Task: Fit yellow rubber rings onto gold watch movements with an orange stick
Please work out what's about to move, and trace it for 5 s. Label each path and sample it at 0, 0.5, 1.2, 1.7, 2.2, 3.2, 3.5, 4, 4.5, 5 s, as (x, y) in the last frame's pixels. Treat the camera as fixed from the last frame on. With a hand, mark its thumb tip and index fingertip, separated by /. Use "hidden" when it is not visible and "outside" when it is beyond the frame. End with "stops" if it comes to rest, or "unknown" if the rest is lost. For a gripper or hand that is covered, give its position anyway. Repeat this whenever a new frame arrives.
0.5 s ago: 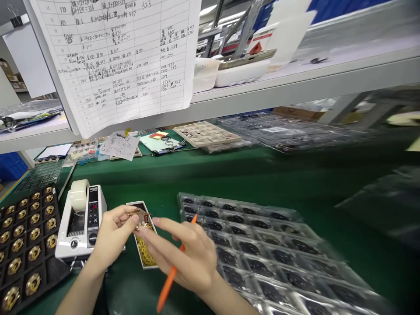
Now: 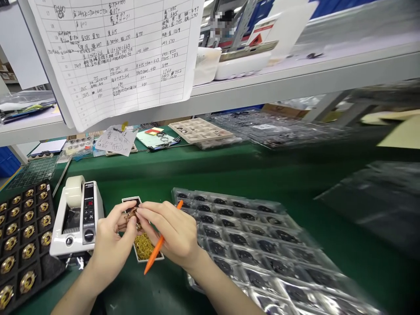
orange stick: (162, 239) (161, 238) (164, 218) (160, 223) (152, 211) (208, 210) (185, 201) (161, 211) stops
rose-gold watch case: (133, 217) (132, 218) (134, 218) (129, 217) (127, 204) (161, 194) (154, 198) (140, 220) stops
left hand: (136, 218)/(138, 204) (132, 218)/(140, 206) (137, 213)/(130, 214) (139, 218)/(133, 221) (130, 205)/(133, 209) (80, 267)/(79, 276) (93, 254)/(97, 261) (135, 220)/(133, 234) (137, 220)/(136, 232) (136, 218)/(136, 231)
right hand: (143, 213)/(137, 213) (142, 216)/(135, 216) (144, 208)/(140, 215) (137, 212)/(151, 233) (134, 203)/(145, 221) (165, 201)/(169, 205) (162, 203)/(159, 206) (150, 216)/(151, 226) stops

